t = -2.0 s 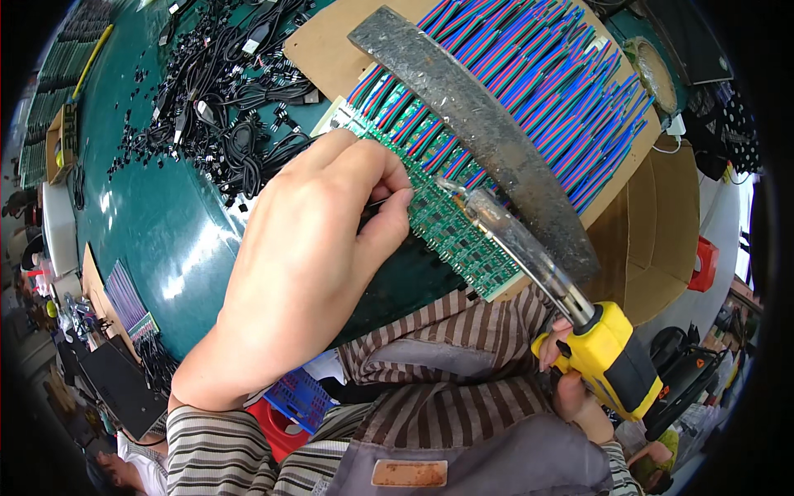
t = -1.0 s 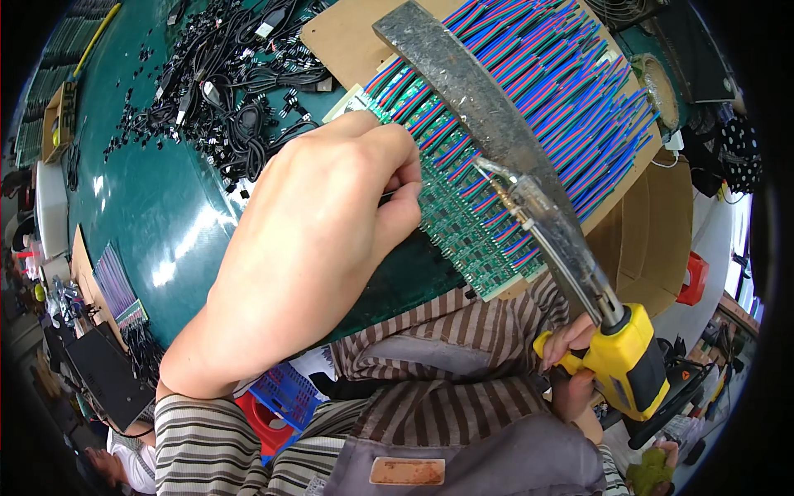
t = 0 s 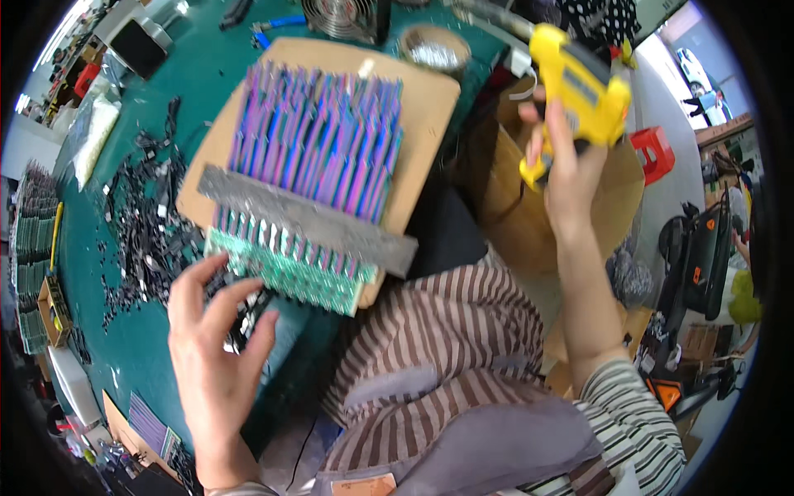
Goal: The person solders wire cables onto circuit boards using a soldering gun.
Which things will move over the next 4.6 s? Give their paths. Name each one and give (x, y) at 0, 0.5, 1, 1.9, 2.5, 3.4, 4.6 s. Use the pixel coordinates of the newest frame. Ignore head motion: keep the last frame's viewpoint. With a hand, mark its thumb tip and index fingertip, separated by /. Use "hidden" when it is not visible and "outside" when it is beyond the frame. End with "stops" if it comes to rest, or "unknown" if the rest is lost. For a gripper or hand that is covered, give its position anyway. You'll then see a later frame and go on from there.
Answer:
yellow soldering gun: (573, 84) (605, 86) (630, 89) (533, 55) (518, 40) (481, 11) outside
left hand: (264, 321)/(252, 285) (351, 428)/(354, 379) (528, 270)/(532, 185) (487, 148)/(479, 128) (475, 134)/(473, 115) (477, 120)/(465, 112) (438, 89)/(423, 84)
right hand: (551, 100)/(538, 94) (580, 9)/(560, 14) (630, 101)/(588, 95) (500, 216)/(503, 216) (445, 193)/(448, 175) (494, 187)/(492, 187) unknown

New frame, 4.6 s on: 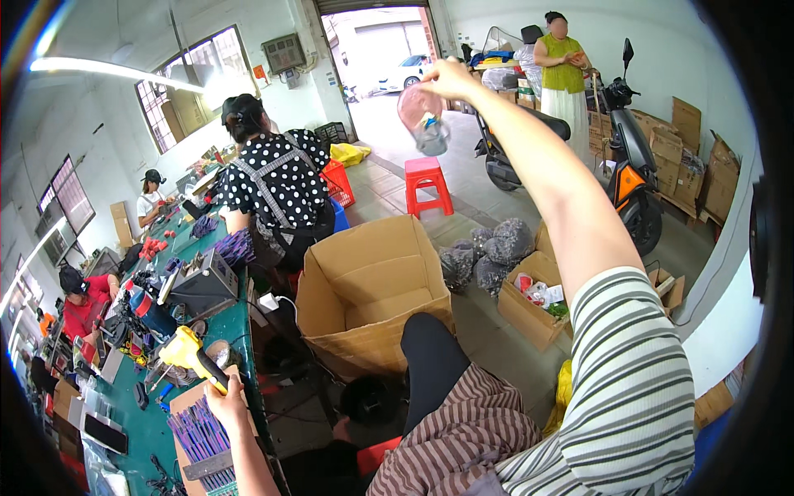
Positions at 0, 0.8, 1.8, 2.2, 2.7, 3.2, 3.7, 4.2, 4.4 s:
yellow soldering gun: (184, 351) (190, 348) (195, 348) (196, 347) (199, 346) (202, 343) (204, 343) (197, 340) (194, 345)
pink translucent sandal: (424, 119) (414, 123) (396, 139) (388, 151) (387, 185) (355, 308) (337, 421) hidden hidden
left hand: (232, 374)/(227, 378) (239, 376)/(235, 380) (242, 380)/(235, 380) (243, 381)/(236, 381) (246, 379)/(237, 378) (248, 380)/(241, 381) (249, 379)/(241, 378) (238, 377)/(233, 379) (237, 381)/(232, 381)
right hand: (418, 90)/(423, 83) (407, 84)/(413, 77) (384, 100)/(393, 94) (374, 113)/(384, 107) (372, 146)/(380, 145) (347, 268)/(357, 267) (328, 393)/(337, 390) (347, 439)/(349, 428) (378, 415)/(378, 409)

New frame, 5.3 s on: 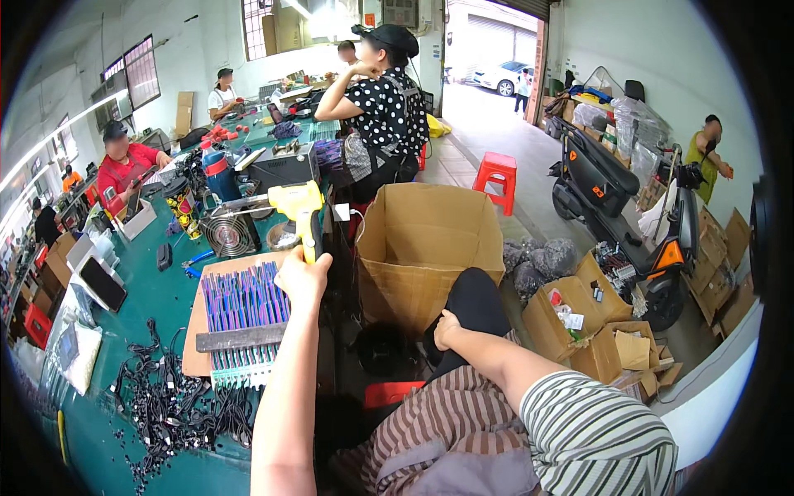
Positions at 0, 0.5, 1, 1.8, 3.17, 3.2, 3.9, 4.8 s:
yellow soldering gun: (298, 202) (300, 204) (296, 212) (287, 183) (343, 164) (342, 163) (386, 150) (293, 290)
bundled black USB cable: hidden hidden hidden hidden (169, 416) (168, 417) (159, 417) (306, 397)
left hand: (325, 256)/(310, 252) (326, 258)/(312, 254) (321, 266)/(307, 261) (327, 247)/(294, 238) (163, 413)/(153, 426) (165, 415)/(157, 426) (161, 430)/(153, 421) (309, 375)/(298, 369)
right hand: (441, 342)/(441, 334) (440, 332)/(440, 322) (375, 328)/(381, 321) (288, 210)/(278, 226) (352, 183)/(337, 184) (352, 182)/(337, 184) (393, 179)/(372, 179) (308, 348)/(294, 337)

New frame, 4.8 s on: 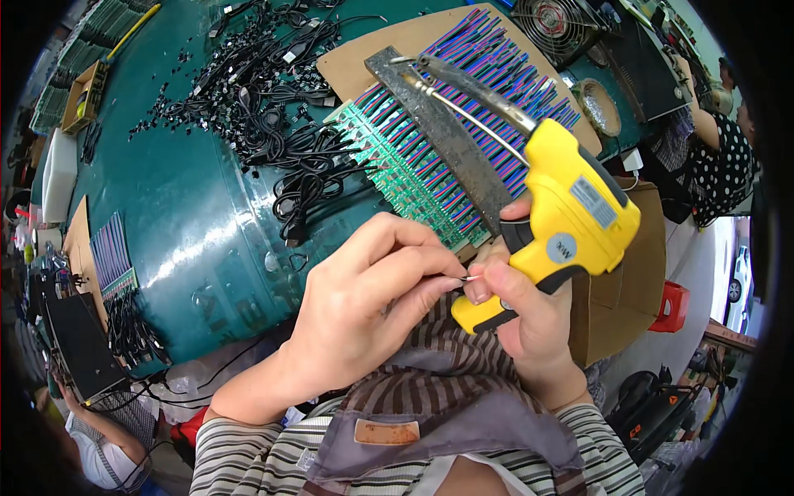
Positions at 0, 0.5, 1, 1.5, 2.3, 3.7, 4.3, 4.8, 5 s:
yellow soldering gun: (573, 205) (580, 224) (602, 277) (572, 311) (577, 308) (574, 330) (641, 219) (609, 317) (580, 322)
bundled black USB cable: (403, 298) (394, 288) (341, 200) (354, 184) (355, 183) hidden hidden hidden hidden
left hand: (441, 283)/(445, 267) (434, 283)/(438, 265) (369, 195)/(364, 188) (367, 180)/(363, 171) (368, 179)/(362, 171) (368, 210)/(386, 186) (353, 220)/(375, 196) (369, 214)/(391, 188) (374, 216)/(391, 187)
right hand: (485, 268)/(493, 226) (470, 269)/(509, 204) (555, 310)/(537, 253) (520, 332)/(516, 309) (528, 322)/(518, 312) (523, 345)/(518, 331) (617, 225)/(624, 209) (574, 328)/(557, 302) (538, 330)/(526, 328)

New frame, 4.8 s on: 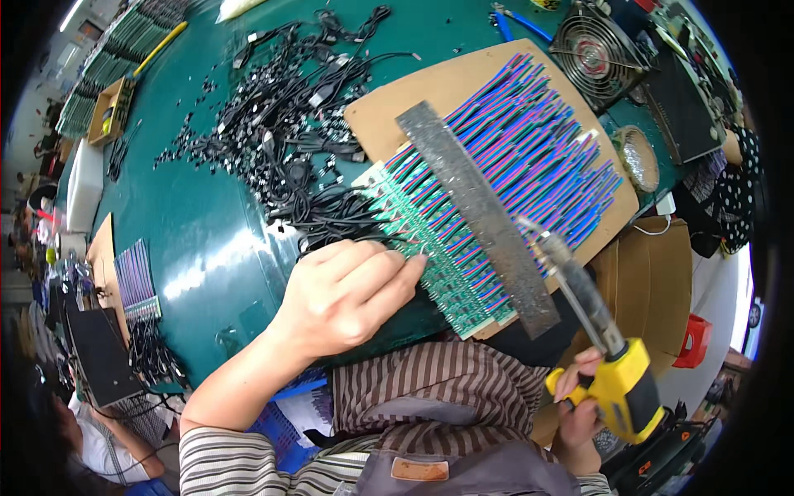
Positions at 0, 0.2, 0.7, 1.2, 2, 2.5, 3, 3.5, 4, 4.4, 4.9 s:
yellow soldering gun: (624, 384) (595, 388) (589, 383) (604, 385) (628, 361) (630, 350) (633, 355) (618, 366) (605, 312) (483, 321) (519, 304)
bundled black USB cable: hidden hidden (328, 151) (328, 151) (328, 151) (331, 144) (318, 255) (313, 267) (397, 370) hidden hidden
left hand: (398, 280)/(422, 259) (403, 283)/(421, 259) (406, 285)/(423, 259) (405, 285)/(422, 259) (368, 263)/(394, 244) (315, 142)/(322, 124) (287, 249)/(316, 235) (333, 186)/(337, 175) (461, 376)/(465, 354) (413, 373)/(439, 376) (410, 368)/(445, 380)
right hand: (588, 395)/(576, 366) (553, 395)/(543, 389) (541, 397)/(536, 387) (567, 404)/(552, 364) (593, 384)/(582, 333) (597, 376)/(584, 327) (605, 381)/(590, 332) (579, 398)/(566, 344) (495, 369)/(525, 306) (436, 372)/(446, 343) (457, 375)/(473, 320)

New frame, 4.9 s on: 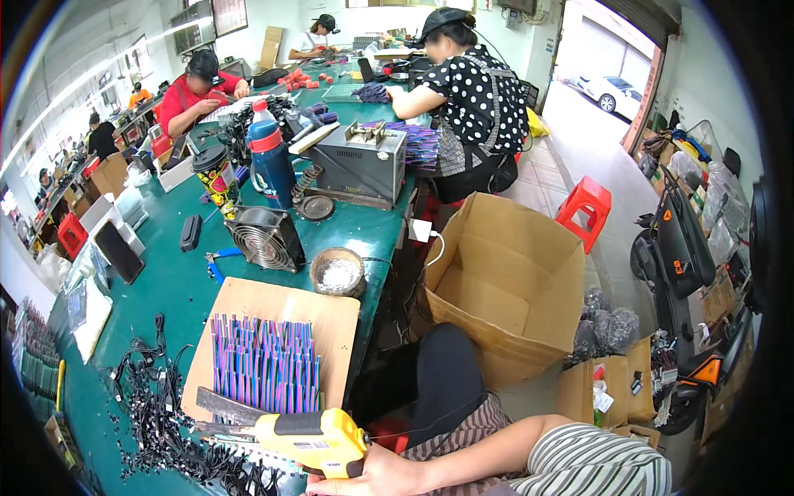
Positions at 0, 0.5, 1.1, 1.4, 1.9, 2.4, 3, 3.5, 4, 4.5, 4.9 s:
yellow soldering gun: (316, 440) (327, 444) (423, 419) (440, 424) (444, 425) (439, 429) (462, 422) (437, 421) (441, 382) (429, 383) (427, 388)
bundled black USB cable: hidden hidden (227, 471) hidden hidden hidden hidden hidden outside stops
left hand: outside outside (273, 473)/(266, 460) (271, 469)/(267, 456) (272, 470)/(267, 456) (273, 469)/(269, 457) (282, 467)/(272, 457) (281, 472)/(270, 458) (145, 415)/(140, 408) (156, 407)/(149, 400) (167, 428)/(164, 415)
right hand: (317, 494)/(298, 465) (328, 495)/(309, 473) (415, 457)/(398, 430) (424, 456)/(425, 454) (431, 461)/(424, 451) (431, 466)/(419, 442) (443, 457)/(439, 449) (430, 455)/(411, 428) (438, 420)/(413, 390) (427, 419)/(401, 388) (425, 416)/(402, 400)

